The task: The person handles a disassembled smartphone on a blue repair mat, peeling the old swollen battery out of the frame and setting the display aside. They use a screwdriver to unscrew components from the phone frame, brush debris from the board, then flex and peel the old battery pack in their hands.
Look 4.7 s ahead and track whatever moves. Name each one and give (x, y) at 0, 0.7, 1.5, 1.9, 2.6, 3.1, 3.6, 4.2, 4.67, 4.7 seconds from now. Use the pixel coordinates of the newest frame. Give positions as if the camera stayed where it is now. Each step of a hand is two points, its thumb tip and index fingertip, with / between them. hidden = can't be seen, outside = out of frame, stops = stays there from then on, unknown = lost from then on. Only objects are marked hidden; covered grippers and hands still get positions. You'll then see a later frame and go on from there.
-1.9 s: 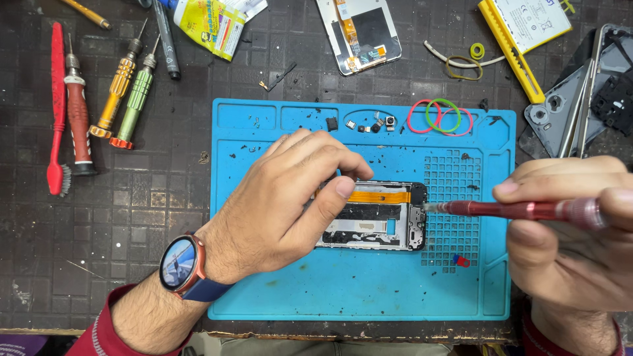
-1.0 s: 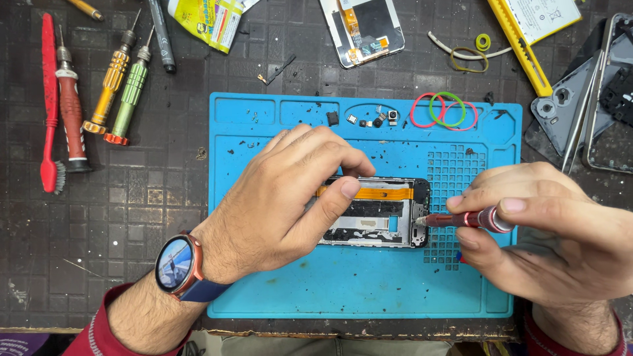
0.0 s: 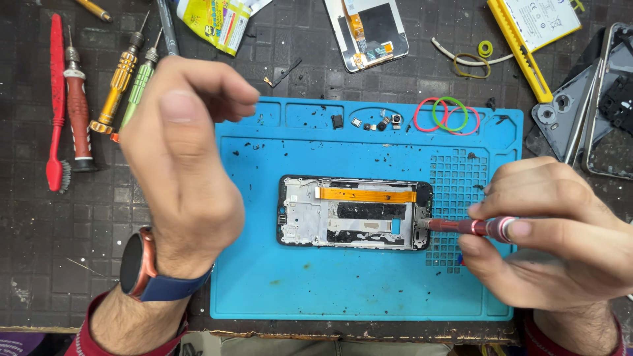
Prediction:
left hand: (182, 100)/(243, 112) (192, 102)/(252, 132) (242, 113)/(273, 146) (251, 114)/(278, 146) (270, 121)/(288, 148) (273, 122)/(290, 147) (276, 120)/(292, 148) (296, 131)/(297, 152) (291, 127)/(296, 147) (291, 127)/(296, 147)
right hand: (458, 224)/(511, 224) (464, 231)/(521, 240) (456, 232)/(506, 230) (454, 229)/(507, 234) (457, 233)/(505, 236) (449, 241)/(505, 230) (451, 253)/(496, 234) (447, 247)/(495, 236) (444, 248)/(497, 229) (447, 250)/(497, 231)

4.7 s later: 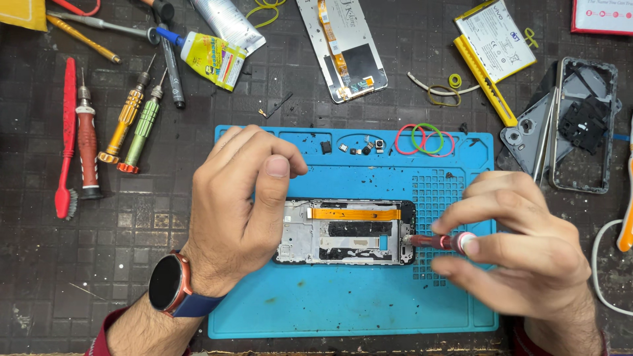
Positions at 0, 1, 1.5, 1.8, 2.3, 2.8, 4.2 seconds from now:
pink precision screwdriver: (440, 242) (442, 231) (544, 111) (579, 89) (546, 85) (530, 86) (540, 65)
left hand: (285, 154)/(290, 171) (285, 153)/(288, 162) (314, 171)/(305, 169) (323, 178)/(311, 175) (317, 177)/(305, 177) (319, 184)/(307, 182) (334, 204)/(323, 202)
right hand: (433, 262)/(475, 243) (450, 240)/(479, 222) (565, 124)/(599, 116) (583, 113)/(603, 105) (564, 108)/(574, 99) (534, 115)/(557, 111) (522, 96)/(542, 75)

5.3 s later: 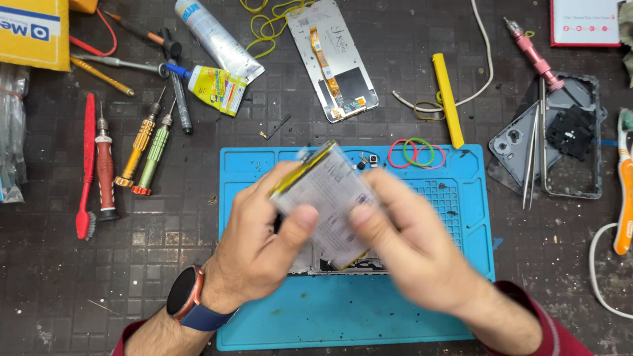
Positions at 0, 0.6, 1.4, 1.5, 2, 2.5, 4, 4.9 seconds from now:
phone battery with yellow edges: (328, 205) (331, 249) (349, 249) (347, 249) (279, 260) (301, 281) (318, 282) (319, 280)
left hand: (317, 208)/(322, 180) (329, 216)/(325, 230) (348, 224)/(336, 235) (350, 225)/(338, 236) (253, 182)/(294, 226) (261, 192)/(343, 259) (318, 227)/(348, 238) (319, 215)/(352, 236)
right hand: (363, 210)/(346, 202) (362, 229)/(369, 205) (378, 210)/(375, 195) (377, 213)/(373, 205) (374, 238)/(363, 231) (342, 253)/(352, 231) (333, 257)/(338, 248) (336, 257)/(333, 243)

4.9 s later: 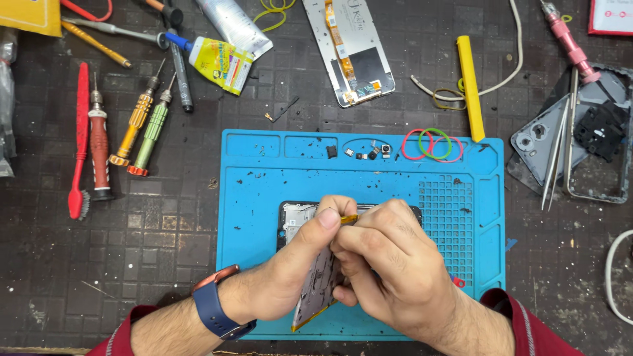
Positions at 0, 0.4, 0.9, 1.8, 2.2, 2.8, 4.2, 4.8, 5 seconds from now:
phone battery with yellow edges: (320, 275) (315, 275) (320, 269) (316, 268) (320, 268) (317, 275) (325, 284) (318, 262) (324, 247)
left hand: (324, 207)/(356, 229) (322, 206)/(363, 235) (319, 203)/(359, 225) (307, 204)/(352, 221) (316, 207)/(352, 220) (322, 214)/(353, 232) (334, 237)/(365, 236) (294, 186)/(346, 206) (276, 165)/(349, 192)
right hand: (339, 251)/(338, 237) (346, 251)/(346, 240) (335, 253)/(343, 238) (333, 248)/(346, 237) (331, 251)/(341, 235) (333, 262)/(334, 246) (335, 255)/(346, 241) (428, 217)/(432, 209) (494, 129)/(531, 136)

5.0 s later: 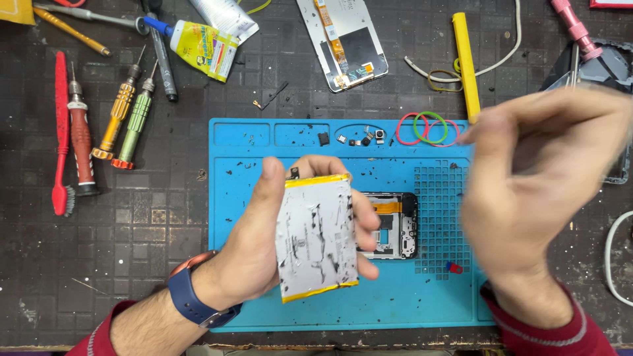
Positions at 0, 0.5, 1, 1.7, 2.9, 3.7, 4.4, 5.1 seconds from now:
phone battery with yellow edges: (318, 237) (331, 224) (344, 243) (337, 242) (342, 244) (342, 242) (347, 232) (336, 220)
left hand: (266, 154)/(343, 180) (287, 160)/(357, 183) (348, 223)/(365, 201) (336, 234)/(345, 213) (341, 242)/(355, 207) (335, 233)/(355, 204) (332, 220)/(356, 179) (322, 223)/(338, 168)
right hand: (492, 111)/(529, 116) (382, 182)/(380, 154) (368, 201)/(372, 202) (361, 211)/(369, 213) (367, 210)/(376, 209) (370, 205)/(377, 205) (349, 212)/(351, 193) (516, 102)/(519, 103)

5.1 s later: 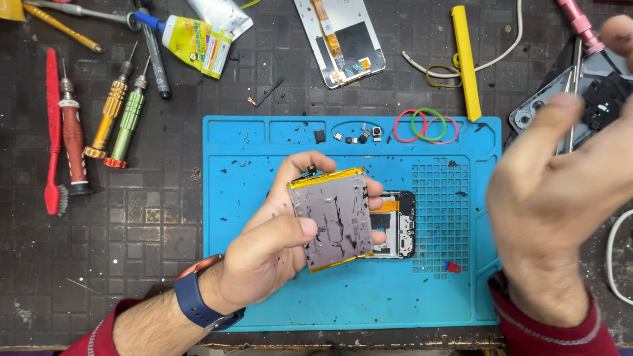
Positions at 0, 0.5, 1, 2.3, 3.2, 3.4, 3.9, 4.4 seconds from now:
phone battery with yellow edges: (332, 220) (329, 218) (355, 209) (357, 222) (361, 227) (361, 230) (358, 236) (360, 231)
left hand: (318, 223)/(335, 166) (317, 208)/(326, 182) (346, 225)/(347, 190) (350, 241)/(361, 203) (362, 249)/(369, 198) (362, 253)/(371, 203) (361, 258)/(369, 209) (360, 252)/(367, 201)
right hand: (516, 99)/(520, 100) (374, 199)/(373, 193) (392, 201)/(387, 191) (395, 216)/(388, 207) (406, 203)/(399, 198) (403, 206)/(396, 202) (411, 208)/(397, 206) (407, 195)/(393, 198)

